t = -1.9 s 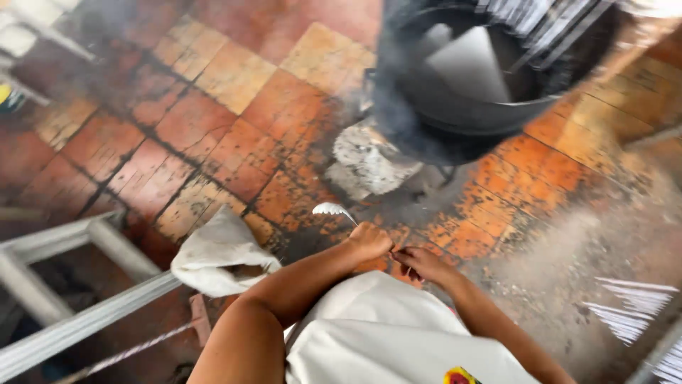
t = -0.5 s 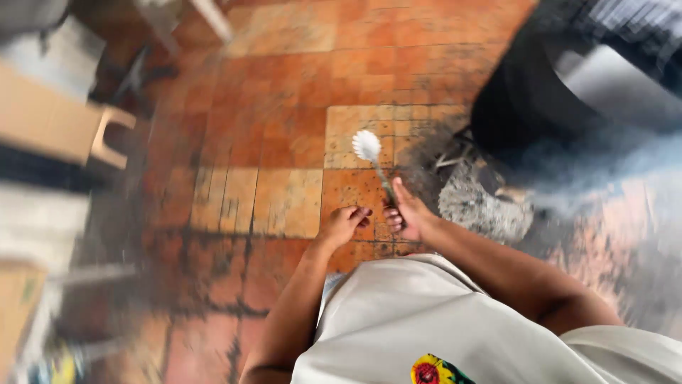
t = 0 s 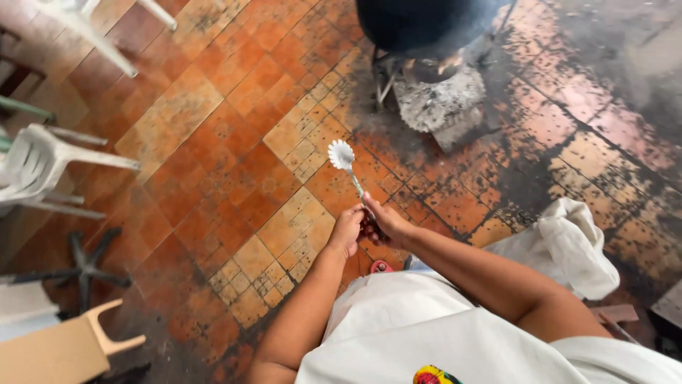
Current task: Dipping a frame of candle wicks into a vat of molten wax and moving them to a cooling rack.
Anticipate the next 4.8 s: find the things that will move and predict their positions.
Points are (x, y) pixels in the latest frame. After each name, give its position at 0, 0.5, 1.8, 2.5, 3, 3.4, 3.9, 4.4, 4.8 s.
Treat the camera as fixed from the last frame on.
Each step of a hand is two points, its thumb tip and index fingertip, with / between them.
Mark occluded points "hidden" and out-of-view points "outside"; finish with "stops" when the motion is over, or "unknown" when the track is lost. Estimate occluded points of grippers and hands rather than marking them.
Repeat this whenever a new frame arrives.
metal pasta server spoon: (355, 183) (425, 218) (426, 96) (435, 91) (427, 88) (406, 99) (403, 93) (403, 98) (407, 94)
left hand: (369, 207)/(373, 211) (432, 241)/(437, 236) (412, 114)/(413, 108) (417, 110)/(422, 99) (412, 106)/(414, 97) (404, 119)/(404, 109) (403, 109)/(403, 102) (403, 115)/(402, 107) (406, 108)/(404, 100)
right hand: (364, 192)/(364, 221) (425, 254)/(424, 262) unknown

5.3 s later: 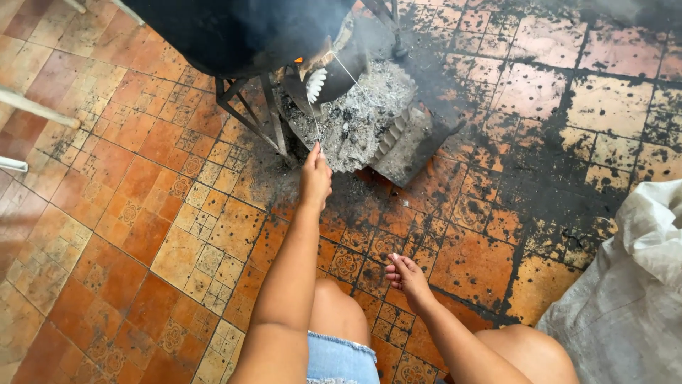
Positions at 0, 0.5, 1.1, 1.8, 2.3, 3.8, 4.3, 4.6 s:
metal pasta server spoon: (314, 117) (305, 116) (231, 119) hidden outside outside outside outside
left hand: (320, 155)/(316, 141) (312, 145)/(307, 134) (259, 168)/(275, 164) outside outside outside outside outside
right hand: (393, 255)/(388, 258) (387, 252)/(381, 254) (317, 246)/(311, 247) outside outside outside outside outside

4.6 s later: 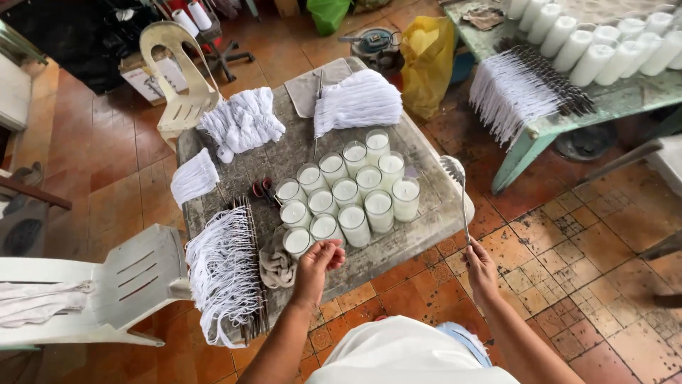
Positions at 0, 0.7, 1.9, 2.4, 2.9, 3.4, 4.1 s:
metal pasta server spoon: (464, 205) (410, 166) (422, 166) stops
left hand: (331, 246)/(339, 243) (372, 213)/(375, 209) (508, 175)/(507, 176) (625, 176)/(638, 169) (675, 145)/(657, 136) outside (671, 71)/(654, 79)
right hand: (469, 247)/(467, 235) (436, 202)/(425, 183) (501, 179)/(510, 154) (613, 190)/(603, 157) (668, 131)/(656, 120) outside outside

